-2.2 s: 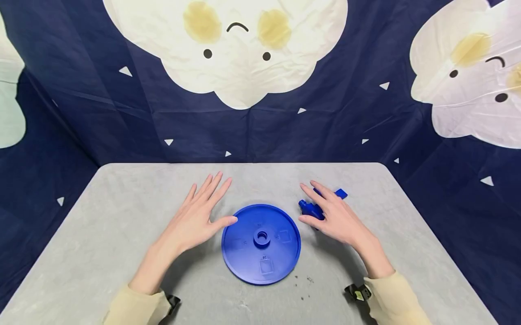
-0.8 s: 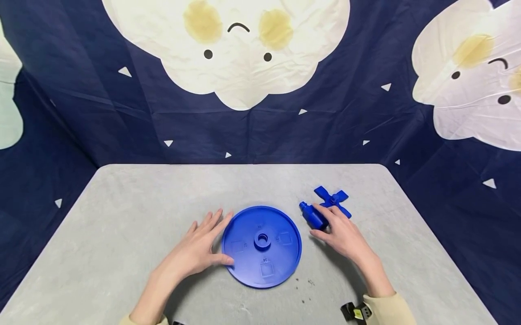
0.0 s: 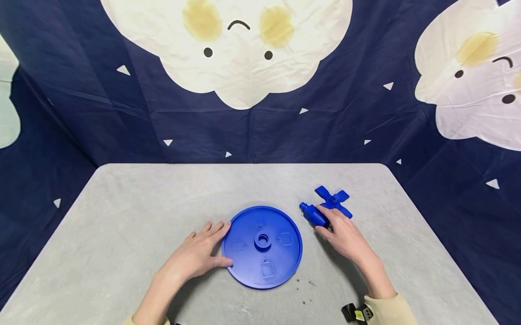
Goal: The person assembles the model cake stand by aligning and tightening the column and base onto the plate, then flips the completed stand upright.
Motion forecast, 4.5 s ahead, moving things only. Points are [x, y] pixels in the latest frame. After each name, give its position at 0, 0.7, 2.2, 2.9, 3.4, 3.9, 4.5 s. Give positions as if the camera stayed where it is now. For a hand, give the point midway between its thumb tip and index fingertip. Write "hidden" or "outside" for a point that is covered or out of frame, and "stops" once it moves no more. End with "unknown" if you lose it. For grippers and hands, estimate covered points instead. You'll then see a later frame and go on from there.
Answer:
blue cylindrical column: [314, 215] [315, 213] [288, 215] [270, 227] [263, 234] stops
right hand: [311, 217] [314, 210] [285, 205] [266, 217] [253, 226] [256, 218] [252, 224]

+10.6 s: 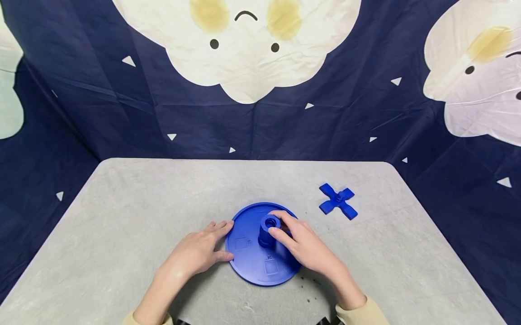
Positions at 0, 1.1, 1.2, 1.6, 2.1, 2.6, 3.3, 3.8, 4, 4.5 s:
blue cross-shaped base: [338, 200] [338, 200] [338, 200] [338, 200] [338, 200] [337, 200] [339, 196] [341, 189] [345, 190] [347, 194]
right hand: [260, 222] [302, 207] [309, 206] [330, 205] [345, 206] [343, 213] [348, 208] [350, 191] [353, 186] [351, 176]

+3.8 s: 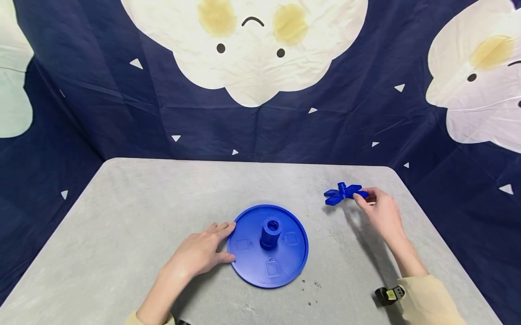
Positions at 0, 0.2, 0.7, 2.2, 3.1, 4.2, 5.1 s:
blue cross-shaped base: [344, 193] [348, 195] [351, 198] [284, 202] [271, 218] [270, 225] [275, 223]
right hand: [352, 194] [355, 190] [354, 180] [269, 202] [248, 230] [249, 233] [286, 223]

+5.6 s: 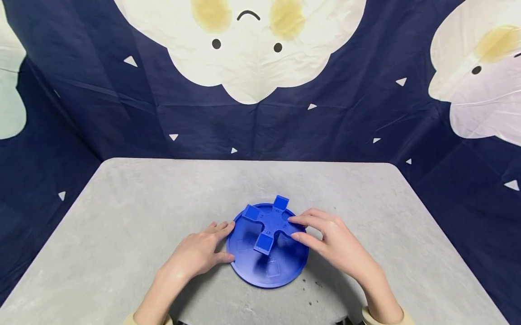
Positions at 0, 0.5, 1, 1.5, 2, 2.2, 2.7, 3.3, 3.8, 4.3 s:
right hand: [284, 229] [284, 216] [284, 220] [282, 227] [281, 218] [280, 219] [282, 227] [283, 218] [284, 223] [282, 228]

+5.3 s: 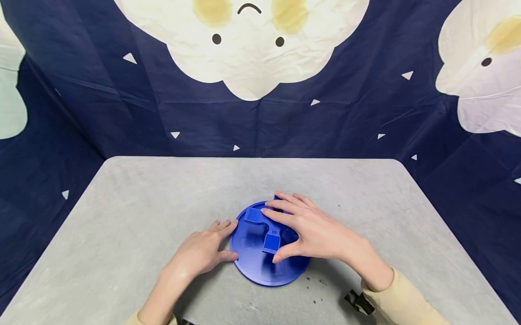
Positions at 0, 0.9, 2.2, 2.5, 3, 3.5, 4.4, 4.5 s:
round blue plate: [271, 244] [271, 243] [271, 243] [271, 244] [271, 244] [272, 237] [273, 214] [273, 213]
blue cross-shaped base: [276, 219] [276, 219] [276, 219] [276, 219] [276, 219] [277, 212] [278, 196] [278, 195]
left hand: [231, 241] [231, 240] [224, 233] [226, 236] [224, 236] [223, 230] [229, 202] [231, 200]
right hand: [260, 236] [285, 226] [300, 233] [301, 236] [303, 234] [303, 228] [301, 202] [301, 201]

